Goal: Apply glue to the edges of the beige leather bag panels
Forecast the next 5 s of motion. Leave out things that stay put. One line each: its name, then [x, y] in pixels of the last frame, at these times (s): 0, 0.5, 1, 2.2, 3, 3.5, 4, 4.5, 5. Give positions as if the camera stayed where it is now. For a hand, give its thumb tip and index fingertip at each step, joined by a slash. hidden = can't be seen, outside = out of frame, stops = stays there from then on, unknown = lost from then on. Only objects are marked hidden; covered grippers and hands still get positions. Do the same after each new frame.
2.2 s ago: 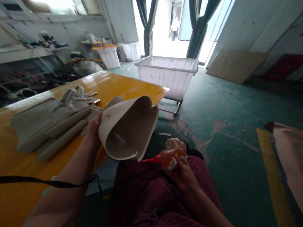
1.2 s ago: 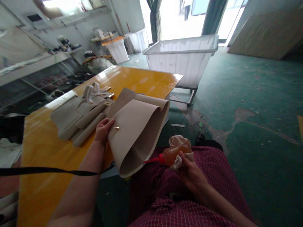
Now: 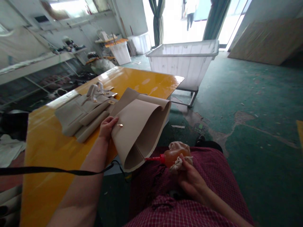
glue bottle with red nozzle and rag: [175, 156] [179, 153] [177, 156] [186, 135] [194, 127] [194, 125] [192, 124] [191, 123] [191, 116]
beige leather bag panel with gold clasp: [139, 129] [140, 129] [139, 129] [140, 114] [143, 106] [143, 107] stops
left hand: [119, 119]/[115, 122] [119, 119]/[114, 122] [119, 119]/[115, 122] [117, 111]/[117, 115] [121, 105]/[121, 109] [123, 105]/[122, 109] stops
right hand: [175, 155]/[178, 152] [180, 157]/[184, 149] [181, 163]/[181, 153] [190, 134]/[193, 128] [198, 126]/[203, 122] [197, 125]/[204, 120] unknown

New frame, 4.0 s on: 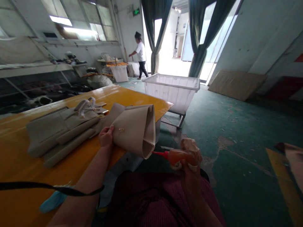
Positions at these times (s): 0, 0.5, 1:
glue bottle with red nozzle and rag: [180, 151] [178, 150] [178, 142]

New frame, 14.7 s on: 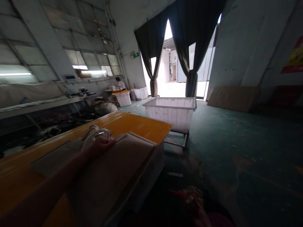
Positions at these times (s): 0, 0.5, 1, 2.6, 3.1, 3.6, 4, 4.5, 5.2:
glue bottle with red nozzle and rag: hidden hidden [187, 176] [174, 157] [176, 168] [175, 182] [173, 199] [175, 210] [197, 186]
beige leather bag panel with white handle: [114, 175] [124, 178] [129, 179] [133, 183] [134, 181] [135, 180] [136, 178] [134, 161] [131, 134]
left hand: [116, 142]/[108, 151] [128, 144]/[122, 153] [129, 146]/[125, 152] [131, 145]/[127, 152] stops

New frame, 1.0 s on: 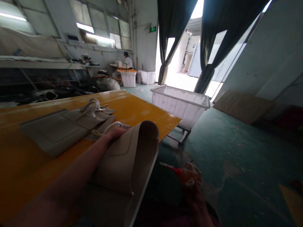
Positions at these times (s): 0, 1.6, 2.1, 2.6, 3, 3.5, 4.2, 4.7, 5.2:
glue bottle with red nozzle and rag: [188, 176] [181, 155] [180, 166] [177, 182] [173, 199] [175, 212] [202, 192] [192, 172] [184, 166]
beige leather bag panel with white handle: [127, 165] [130, 169] [131, 167] [132, 166] [133, 165] [136, 148] [140, 120] [134, 154] [134, 155]
right hand: [194, 177]/[186, 172] [182, 155]/[184, 147] [182, 168]/[182, 159] [179, 183]/[178, 172] [176, 199]/[178, 183] [180, 209]/[176, 201] [209, 195]/[201, 186] [198, 174]/[193, 168] [187, 166]/[188, 160]

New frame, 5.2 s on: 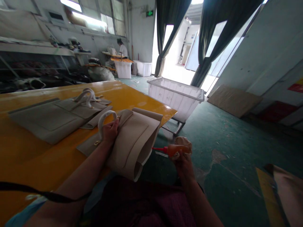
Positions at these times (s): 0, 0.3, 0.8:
glue bottle with red nozzle and rag: [178, 151] [177, 158] [174, 167]
right hand: [180, 150]/[181, 146] [181, 157]/[181, 154] [177, 166]/[179, 158]

